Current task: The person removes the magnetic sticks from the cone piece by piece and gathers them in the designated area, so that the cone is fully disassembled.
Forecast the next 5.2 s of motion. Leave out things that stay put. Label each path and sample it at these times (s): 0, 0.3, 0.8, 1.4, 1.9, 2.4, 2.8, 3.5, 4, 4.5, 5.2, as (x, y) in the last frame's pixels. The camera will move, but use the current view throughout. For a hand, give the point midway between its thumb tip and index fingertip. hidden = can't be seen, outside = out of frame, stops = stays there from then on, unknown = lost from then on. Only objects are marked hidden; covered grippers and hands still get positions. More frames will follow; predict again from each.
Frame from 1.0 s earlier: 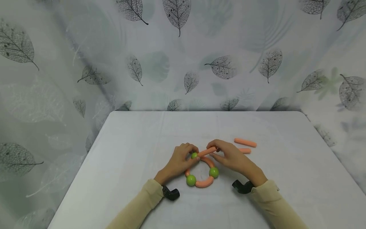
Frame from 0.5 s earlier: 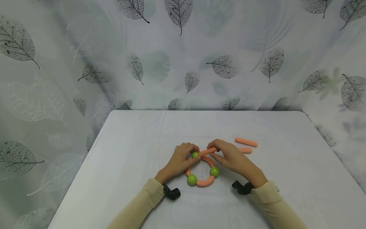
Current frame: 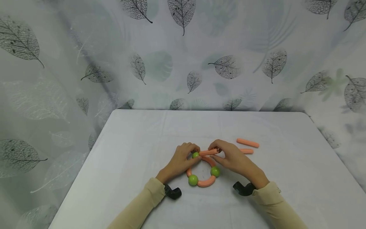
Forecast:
straight orange magnetic stick: (209, 152) (212, 149) (231, 136) (256, 129) (259, 133) (258, 135) stops
green magnetic ball: (196, 156) (196, 156) (196, 156) (196, 156) (196, 156) (196, 156) (196, 156) (196, 156) (196, 156) (200, 152) (204, 158)
green magnetic ball: (215, 172) (215, 172) (215, 172) (215, 172) (215, 172) (215, 172) (215, 172) (215, 172) (215, 172) (214, 170) (214, 181)
green magnetic ball: (193, 181) (193, 181) (193, 181) (193, 181) (193, 181) (193, 181) (193, 181) (193, 181) (193, 181) (190, 170) (189, 175)
curved orange magnetic stick: (209, 161) (209, 161) (209, 161) (209, 161) (209, 161) (209, 161) (209, 161) (209, 161) (209, 161) (211, 157) (214, 167)
curved orange magnetic stick: (189, 171) (189, 171) (189, 171) (189, 171) (189, 171) (189, 171) (189, 171) (189, 171) (189, 171) (192, 156) (195, 160)
right hand: (212, 155) (216, 151) (234, 137) (260, 130) (263, 134) (263, 136) (263, 137) (261, 134) (254, 131) (241, 134) (214, 149)

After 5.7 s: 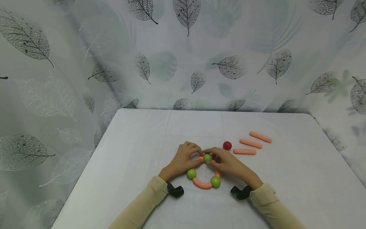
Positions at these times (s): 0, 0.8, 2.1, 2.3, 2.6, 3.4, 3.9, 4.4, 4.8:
green magnetic ball: (208, 158) (209, 157) (212, 144) (216, 139) (218, 137) (219, 140) stops
left hand: (205, 159) (204, 159) (204, 158) (204, 158) (204, 158) (204, 158) (204, 158) (205, 167) (207, 181)
right hand: (208, 158) (208, 159) (213, 146) (216, 140) (218, 139) (220, 139) (222, 141) (218, 157) (216, 164)

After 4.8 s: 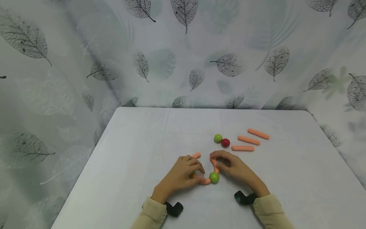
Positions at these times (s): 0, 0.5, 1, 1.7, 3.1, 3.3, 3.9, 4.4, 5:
green magnetic ball: (214, 177) (209, 176) (203, 174) (203, 173) (201, 171) (201, 172) (202, 174) (202, 174) (199, 182)
green magnetic ball: (188, 166) (186, 161) (183, 156) (182, 156) (181, 155) (182, 156) (185, 160) (185, 158) (189, 160)
curved orange magnetic stick: (216, 165) (214, 165) (211, 168) (210, 169) (216, 152) (217, 151) (217, 151) (215, 149) (218, 150)
curved orange magnetic stick: (196, 156) (195, 152) (194, 150) (193, 149) (191, 148) (191, 148) (193, 149) (192, 149) (199, 155)
curved orange magnetic stick: (204, 181) (197, 176) (193, 173) (192, 173) (191, 171) (191, 172) (190, 172) (190, 172) (189, 175)
left hand: (206, 178) (201, 175) (199, 176) (197, 175) (196, 174) (196, 174) (192, 163) stops
right hand: (214, 161) (214, 164) (210, 170) (208, 172) (221, 155) (222, 154) (224, 153) (216, 154) (201, 156)

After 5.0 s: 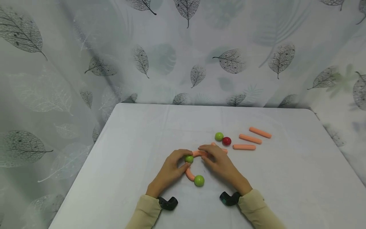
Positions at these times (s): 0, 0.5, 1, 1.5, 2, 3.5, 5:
green magnetic ball: (199, 181) (198, 180) (198, 180) (198, 180) (198, 180) (198, 180) (200, 172)
curved orange magnetic stick: (200, 153) (200, 157) (200, 157) (200, 157) (203, 154) (222, 127) (221, 127)
right hand: (202, 154) (197, 157) (197, 157) (198, 157) (201, 153) (220, 127) (218, 143)

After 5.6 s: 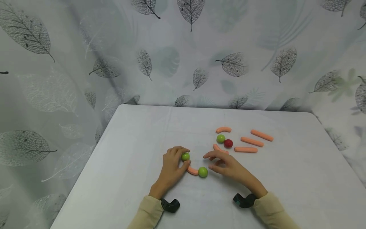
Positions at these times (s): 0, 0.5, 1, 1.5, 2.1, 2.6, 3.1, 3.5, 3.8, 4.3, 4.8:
green magnetic ball: (203, 172) (202, 172) (203, 171) (203, 171) (204, 168) (218, 144) (229, 131) (229, 132) stops
left hand: (192, 157) (196, 165) (196, 168) (195, 168) (194, 168) (194, 164) (193, 159) (192, 158) (192, 158) (191, 157) (189, 157)
right hand: (208, 163) (204, 167) (201, 173) (201, 173) (202, 169) (218, 143) (230, 129) (230, 131) stops

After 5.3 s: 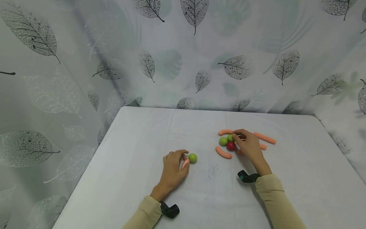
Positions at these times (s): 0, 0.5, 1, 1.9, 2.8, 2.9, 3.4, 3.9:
green magnetic ball: (193, 158) (194, 159) (196, 160) (197, 162) (199, 161) (198, 160) (199, 156) (200, 155)
right hand: (234, 134) (229, 134) (206, 149) (195, 163) (197, 163) (197, 162) (199, 158) (201, 155)

